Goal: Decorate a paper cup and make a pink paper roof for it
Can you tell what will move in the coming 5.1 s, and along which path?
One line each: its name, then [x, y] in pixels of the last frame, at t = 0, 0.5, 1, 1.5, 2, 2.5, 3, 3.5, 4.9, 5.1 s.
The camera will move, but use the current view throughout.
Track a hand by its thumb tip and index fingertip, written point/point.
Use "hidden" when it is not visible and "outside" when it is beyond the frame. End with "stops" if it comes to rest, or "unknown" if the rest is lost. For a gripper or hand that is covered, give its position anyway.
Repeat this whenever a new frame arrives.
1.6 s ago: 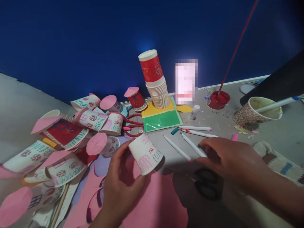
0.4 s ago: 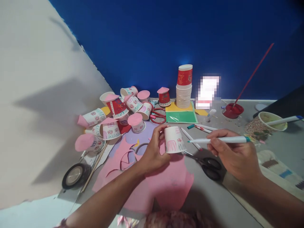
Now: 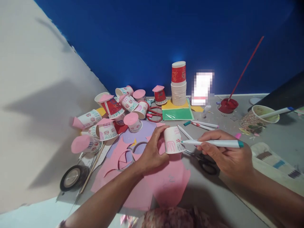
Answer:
white paper cup with drawn flowers: [174, 140] [175, 141] [175, 141] [175, 141] [176, 142] [176, 143] stops
left hand: [170, 153]/[170, 128] [171, 153]/[171, 129] [171, 154]/[171, 129] [172, 155]/[170, 129] [170, 155]/[172, 130] [171, 156]/[173, 131] [171, 157]/[174, 132] stops
right hand: [199, 142]/[198, 144] [197, 144]/[196, 147] [198, 141]/[198, 146] [199, 140]/[198, 146] [199, 141]/[199, 145] [200, 141]/[199, 145] [199, 141]/[199, 145] [198, 142]/[197, 147] [199, 143]/[199, 150] [198, 146]/[196, 151]

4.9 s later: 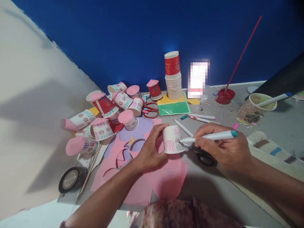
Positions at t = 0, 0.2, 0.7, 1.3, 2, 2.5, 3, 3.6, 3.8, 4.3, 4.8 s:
white marker with teal end: [209, 137] [206, 140] [207, 138] [208, 138] [216, 133] [214, 135] [214, 134] [216, 132] [216, 133] stops
left hand: [167, 152]/[170, 127] [166, 151]/[171, 127] [168, 152]/[170, 127] [171, 152]/[171, 127] [175, 153]/[171, 125] stops
right hand: [195, 137]/[195, 144] [193, 140]/[192, 145] [194, 138]/[194, 144] [195, 138]/[194, 143] [202, 133]/[202, 138] [199, 136]/[200, 141] [201, 133]/[201, 139] [201, 132]/[202, 138] [202, 132]/[201, 138] [202, 133]/[201, 139] [201, 134]/[201, 141]

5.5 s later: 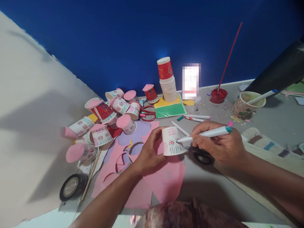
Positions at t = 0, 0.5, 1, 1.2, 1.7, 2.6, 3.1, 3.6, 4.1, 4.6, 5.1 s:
white marker with teal end: [204, 135] [207, 132] [204, 134] [205, 134] [188, 127] [207, 131] [198, 137] [198, 136] [196, 137] stops
left hand: [171, 155]/[167, 129] [171, 154]/[167, 129] [171, 155]/[166, 128] [172, 155]/[166, 128] [178, 162]/[165, 128] [166, 154]/[165, 128] [166, 155]/[167, 131] [166, 156]/[167, 131] [166, 157]/[169, 132] [166, 158]/[169, 133] [167, 161]/[171, 134]
right hand: [191, 135]/[192, 141] [194, 133]/[195, 140] [194, 134]/[194, 140] [193, 134]/[194, 140] [180, 158]/[177, 123] [195, 135]/[189, 132] [188, 139]/[185, 143] [188, 138]/[185, 142] [187, 139]/[184, 143] [188, 138]/[184, 143] [186, 141]/[183, 144]

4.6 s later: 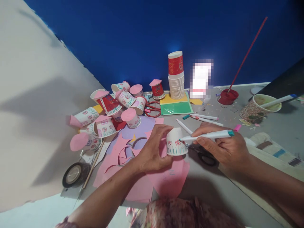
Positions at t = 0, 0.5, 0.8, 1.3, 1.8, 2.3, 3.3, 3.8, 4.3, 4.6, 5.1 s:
white marker with teal end: [207, 136] [206, 138] [204, 139] [204, 142] [205, 142] [205, 143] [210, 137] [209, 139] [206, 141] [206, 142] [210, 138]
left hand: [170, 155]/[176, 130] [171, 158]/[178, 131] [171, 159]/[177, 131] [172, 161]/[177, 132] [173, 159]/[177, 132] [173, 157]/[177, 131] stops
right hand: [196, 136]/[193, 141] [194, 139]/[191, 142] [194, 141]/[189, 144] [193, 144]/[189, 146] [194, 143]/[189, 148] [194, 144]/[191, 147] [198, 138]/[195, 142] [197, 140]/[194, 145] [195, 143]/[191, 147] [194, 143]/[191, 147] [198, 138]/[195, 144]

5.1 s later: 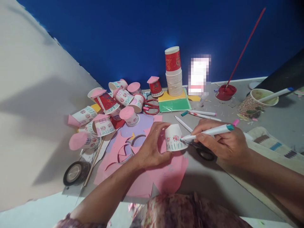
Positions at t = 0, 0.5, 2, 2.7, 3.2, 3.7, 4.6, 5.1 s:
white marker with teal end: [207, 133] [211, 128] [209, 132] [209, 130] [210, 128] stops
right hand: [195, 133]/[193, 140] [200, 129]/[197, 135] [196, 133]/[193, 139] [198, 130]/[196, 136] [200, 128]/[198, 135] stops

